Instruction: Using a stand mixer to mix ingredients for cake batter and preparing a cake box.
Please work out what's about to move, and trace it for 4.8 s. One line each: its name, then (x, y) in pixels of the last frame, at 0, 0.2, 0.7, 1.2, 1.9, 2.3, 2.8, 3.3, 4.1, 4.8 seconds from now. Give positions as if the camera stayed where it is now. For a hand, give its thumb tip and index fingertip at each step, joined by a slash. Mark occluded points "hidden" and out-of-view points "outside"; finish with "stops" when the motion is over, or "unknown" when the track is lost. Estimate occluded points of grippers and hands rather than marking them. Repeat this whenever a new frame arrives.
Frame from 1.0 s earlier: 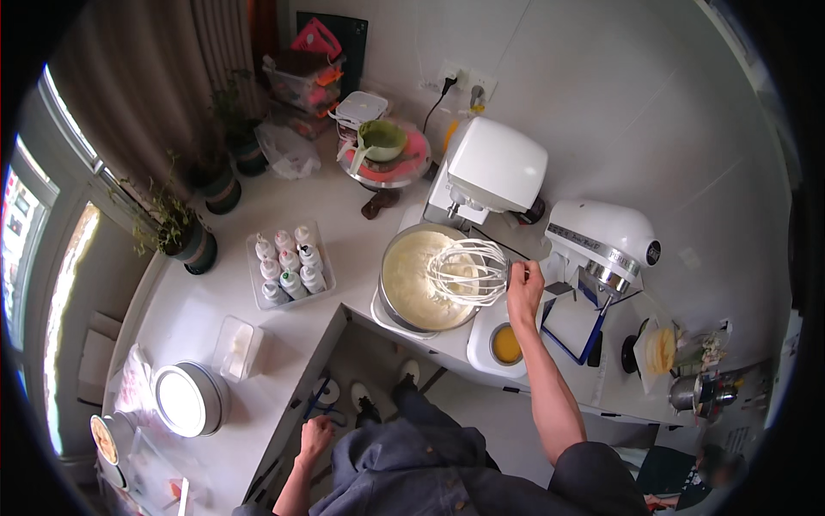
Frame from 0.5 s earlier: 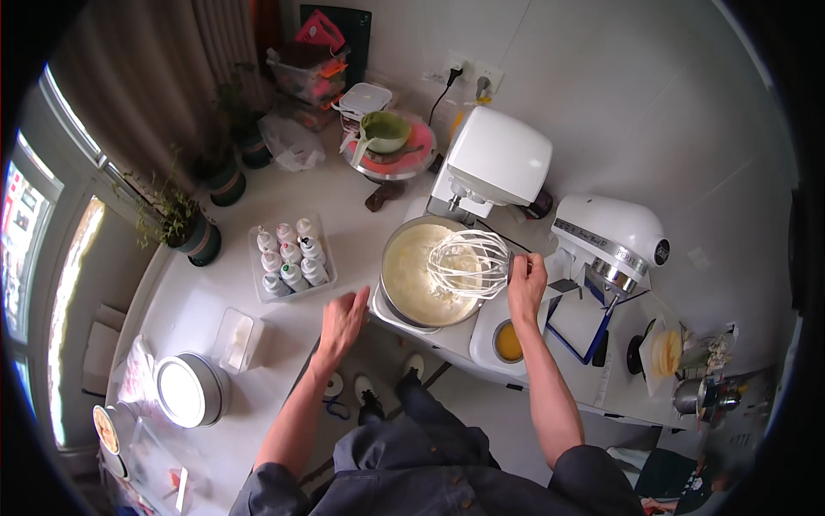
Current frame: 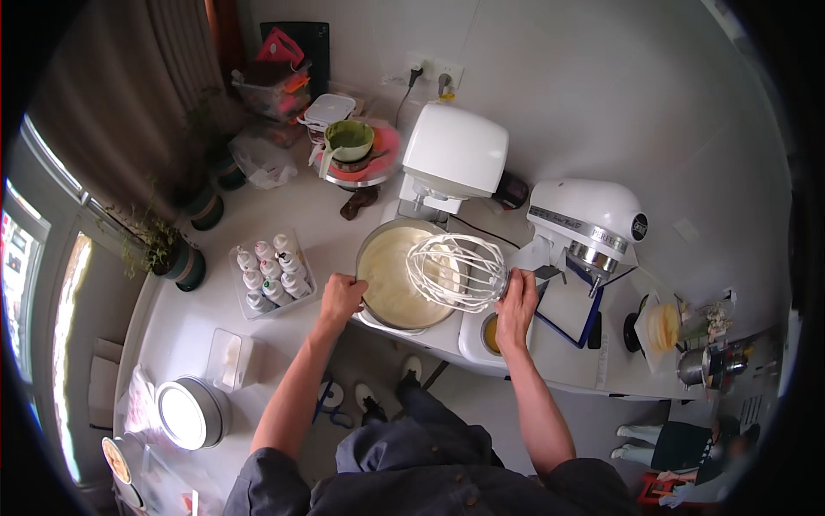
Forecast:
wire whisk attachment: (458, 272) (472, 274) (537, 370) (602, 466) (615, 509) (635, 515) (675, 456) (678, 428) (671, 400) (647, 429)
steel mixing bowl of whipped cream: (407, 275) (412, 276) (389, 288) (423, 339) (595, 403) (653, 394) (671, 350) (686, 325) stops
left hand: (363, 285)/(363, 296) (375, 309)/(377, 319) (353, 321)/(358, 322) (390, 362)/(391, 359) (560, 420)/(555, 423) (641, 396)/(637, 398) (662, 356)/(662, 360) (682, 376)/(691, 363) (590, 446)/(585, 442) outside
right hand: (516, 271)/(507, 281) (532, 279)/(520, 289) (577, 402)/(565, 397) (607, 488)/(605, 484) outside/(620, 514) outside (678, 464)/(678, 457) (684, 433)/(682, 431) (678, 403)/(673, 398) (677, 402)/(671, 410)

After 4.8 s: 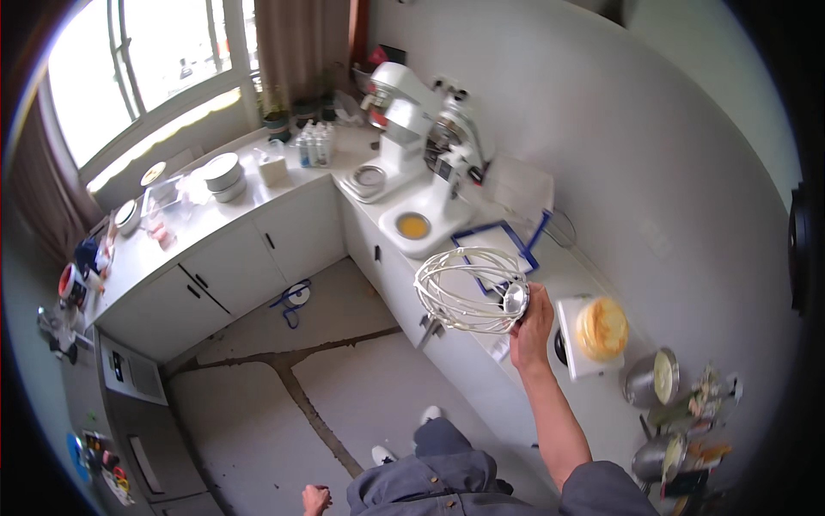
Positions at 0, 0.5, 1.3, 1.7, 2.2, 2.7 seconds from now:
wire whisk attachment: (472, 289) (371, 201) (377, 135) (374, 124) stops
left hand: (327, 489)/(330, 488) (302, 360)/(304, 358) (349, 128)/(355, 112) (372, 112)/(384, 107) (377, 110)/(389, 106) (377, 107)/(392, 103)
right hand: (533, 285)/(523, 297) (400, 177)/(402, 186) (386, 118)/(391, 122) (384, 117)/(389, 120) (382, 111)/(385, 113) (390, 115)/(396, 114)

